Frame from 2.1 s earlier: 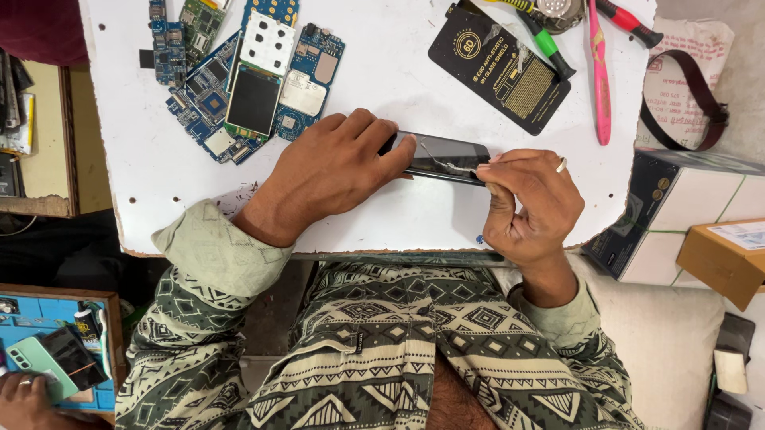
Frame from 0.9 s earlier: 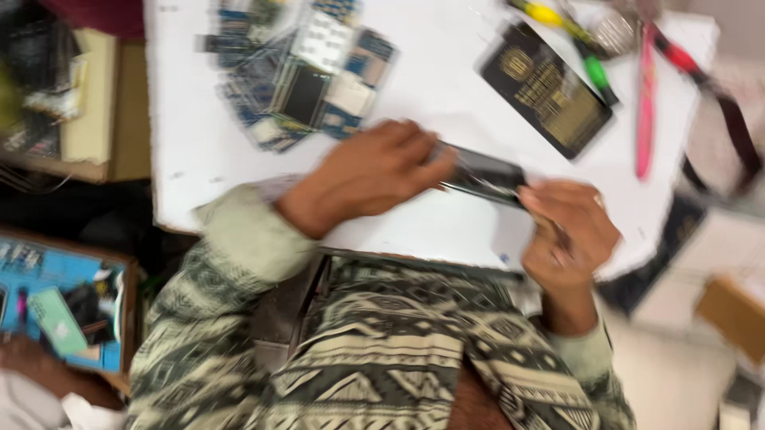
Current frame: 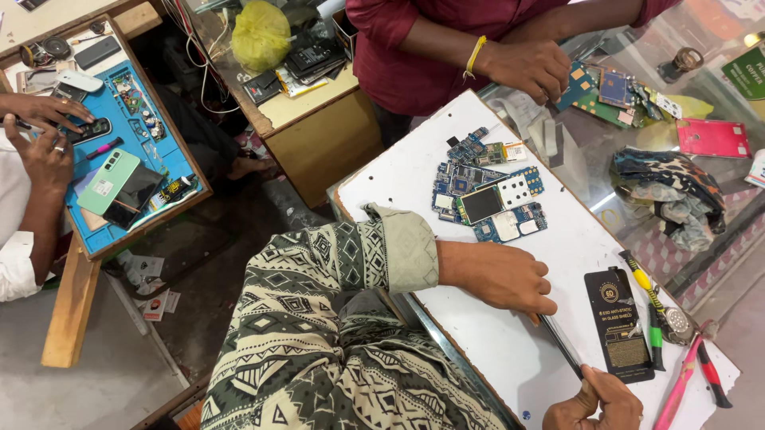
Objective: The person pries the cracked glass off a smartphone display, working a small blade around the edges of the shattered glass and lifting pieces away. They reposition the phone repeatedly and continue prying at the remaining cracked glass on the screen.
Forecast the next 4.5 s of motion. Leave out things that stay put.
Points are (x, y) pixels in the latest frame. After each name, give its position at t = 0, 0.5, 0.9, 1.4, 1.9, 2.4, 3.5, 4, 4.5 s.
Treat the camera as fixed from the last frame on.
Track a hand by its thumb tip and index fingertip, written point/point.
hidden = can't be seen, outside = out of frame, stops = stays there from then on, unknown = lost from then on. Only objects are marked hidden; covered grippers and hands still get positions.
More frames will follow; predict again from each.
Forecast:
black smartphone with cracked screen: (558, 342) (564, 342) (564, 343) (564, 342) (561, 341) (579, 339) (584, 337) (541, 339) (536, 342)
left hand: (534, 328)/(532, 307) (533, 326)/(532, 307) (536, 324)/(536, 307) (535, 329)/(534, 310) (534, 328)/(534, 311) (563, 336)/(558, 310) (579, 338)/(569, 308) (514, 337)/(518, 317) (499, 321)/(513, 308)
right hand: (596, 370)/(588, 370) (598, 369)/(594, 364) (596, 358)/(592, 342) (599, 368)/(608, 373) (597, 369)/(598, 370) (627, 362)/(630, 363) (637, 364)/(638, 359) (565, 403)/(571, 392) (562, 381)/(565, 390)

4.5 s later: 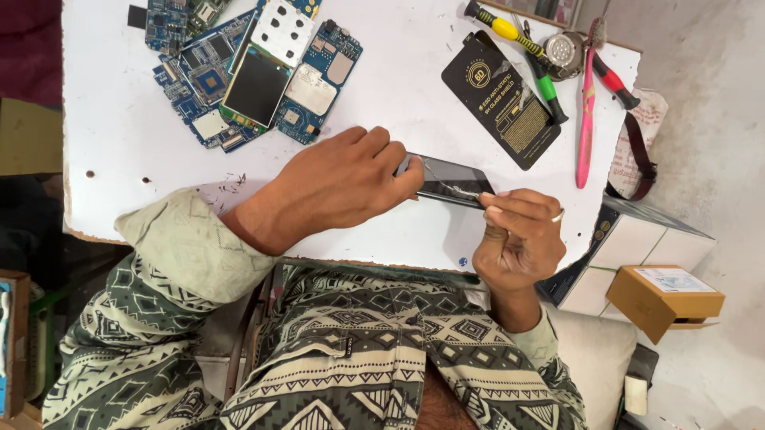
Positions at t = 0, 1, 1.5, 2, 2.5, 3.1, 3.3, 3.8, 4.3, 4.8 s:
black smartphone with cracked screen: (445, 182) (443, 185) (441, 186) (442, 185) (447, 177) (461, 173) (464, 170) (466, 171) (461, 173) (455, 177)
left hand: (400, 188)/(405, 164) (396, 187)/(412, 160) (392, 189)/(407, 161) (392, 190)/(406, 163) (407, 187)/(411, 163) (416, 174)/(416, 164) (421, 172)/(420, 160) (424, 170)/(423, 158) (418, 174)/(420, 162) (414, 189)/(417, 166)
right hand: (487, 198)/(493, 208) (487, 204)/(489, 217) (487, 215)/(480, 220) (486, 214)/(478, 219) (485, 197)/(485, 197) (503, 183)/(507, 180) (510, 186)/(511, 180) (516, 186)/(511, 179) (516, 194)/(503, 185) (510, 207)/(487, 193)

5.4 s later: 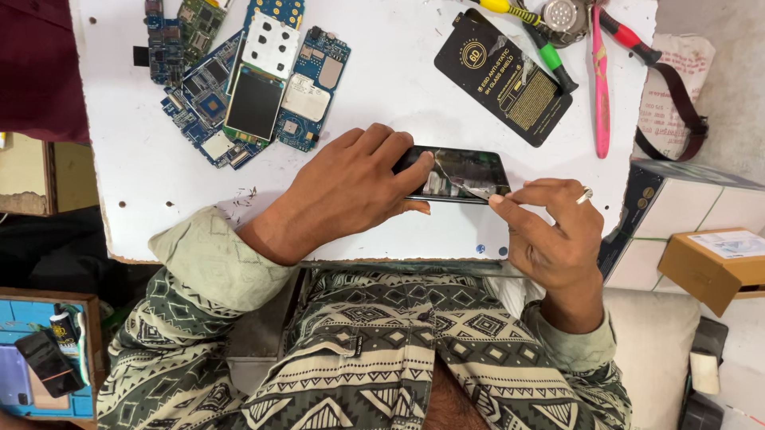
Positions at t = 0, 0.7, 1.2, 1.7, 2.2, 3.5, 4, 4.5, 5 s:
small metal blade: (483, 197) (463, 202) (475, 206) (469, 199) (486, 194) (472, 190) (469, 192) (474, 190) (479, 186)
left hand: (424, 214)/(424, 158) (425, 235)/(416, 158) (431, 223)/(426, 149) (427, 228)/(421, 153) (434, 227)/(430, 151) (431, 221)/(421, 152) (422, 211)/(414, 157) (399, 175)/(414, 147) (400, 176)/(420, 143)
right hand: (518, 207)/(495, 199) (499, 229)/(472, 203) (509, 221)/(486, 208) (499, 218)/(479, 203) (515, 209)/(500, 198) (484, 196)/(492, 198) (474, 203)/(485, 215) (482, 200)/(489, 216) (483, 193)/(490, 211)

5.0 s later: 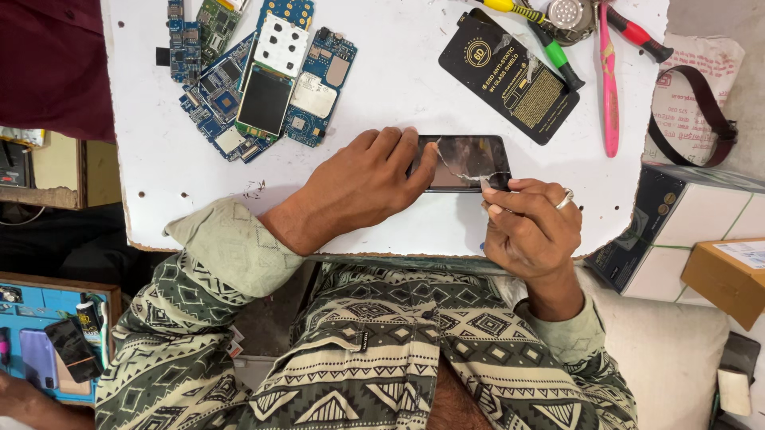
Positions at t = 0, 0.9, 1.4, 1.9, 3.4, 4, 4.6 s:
black smartphone with cracked screen: (458, 164) (459, 148) (462, 148) (460, 153) (462, 159) (465, 165) (464, 167)
small metal blade: (485, 185) (491, 158) (504, 152) (490, 162) (481, 167) (512, 181) (498, 176)
left hand: (407, 174)/(427, 142) (408, 157)/(415, 142) (411, 153)/(413, 145) (407, 162)/(422, 138) (412, 165)/(419, 147) (409, 171)/(424, 147) (410, 173)/(423, 148)
right hand: (489, 192)/(496, 210) (505, 165)/(507, 179) (511, 152)/(529, 161) (501, 166)/(525, 166) (491, 167)/(505, 184) (515, 188)/(540, 196) (508, 181)/(516, 201)

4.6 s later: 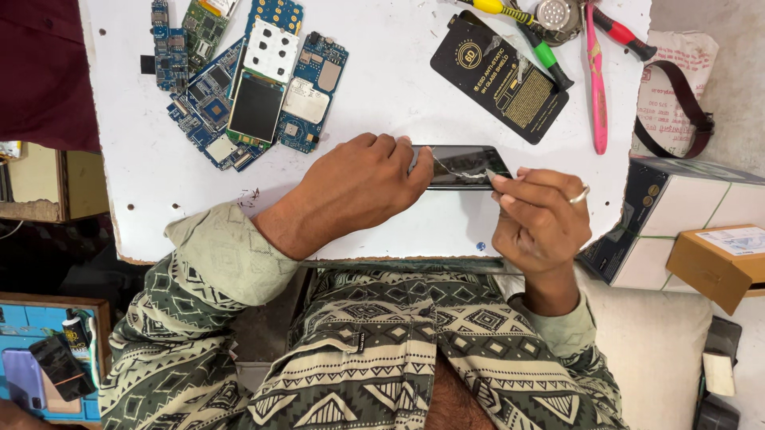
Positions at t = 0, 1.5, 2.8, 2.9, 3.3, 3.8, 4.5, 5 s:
black smartphone with cracked screen: (458, 167) (459, 168) (442, 173) (440, 175) (435, 178) (441, 167) (434, 156) (435, 155)
small metal blade: (491, 176) (517, 211) (516, 198) (513, 194) (508, 193) (510, 175) (473, 176) (446, 176)
left hand: (404, 175)/(417, 150) (404, 176)/(418, 152) (407, 208)/(425, 129) (405, 207)/(425, 127) (400, 213)/(422, 136) (411, 206)/(430, 124) (409, 198)/(418, 110) (411, 200)/(420, 112)
right hand: (501, 180)/(511, 200) (521, 204)/(535, 205) (521, 196)/(533, 200) (518, 196)/(531, 201) (515, 194)/(529, 193) (516, 184)/(525, 187) (506, 192)/(503, 172) (474, 201)/(457, 178)

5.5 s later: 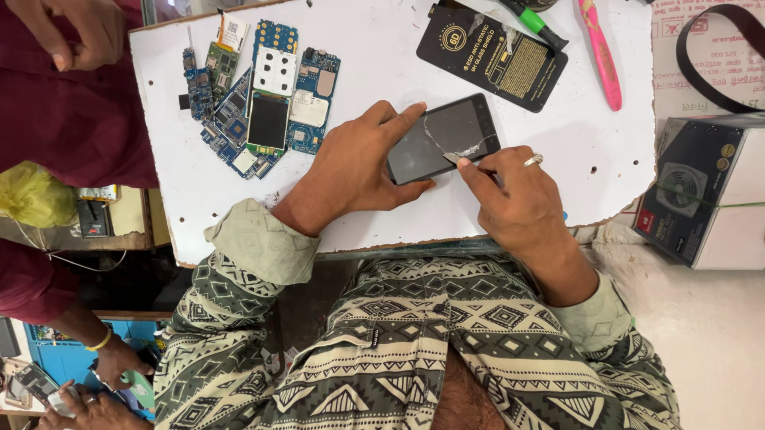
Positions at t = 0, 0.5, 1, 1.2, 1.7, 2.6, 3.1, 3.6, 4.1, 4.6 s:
small metal blade: (453, 158) (455, 156) (460, 156) (459, 158) (457, 157) (483, 150) (480, 149) (497, 147) (514, 145) (513, 145)
right hand: (485, 181)/(460, 160) (483, 177)/(462, 160) (491, 178)/(468, 157) (488, 187)/(465, 161) (487, 184)/(466, 158) (505, 178)/(489, 154) (499, 180)/(483, 154) (518, 168)/(512, 145) (519, 160)/(522, 140) (526, 158)/(527, 144)

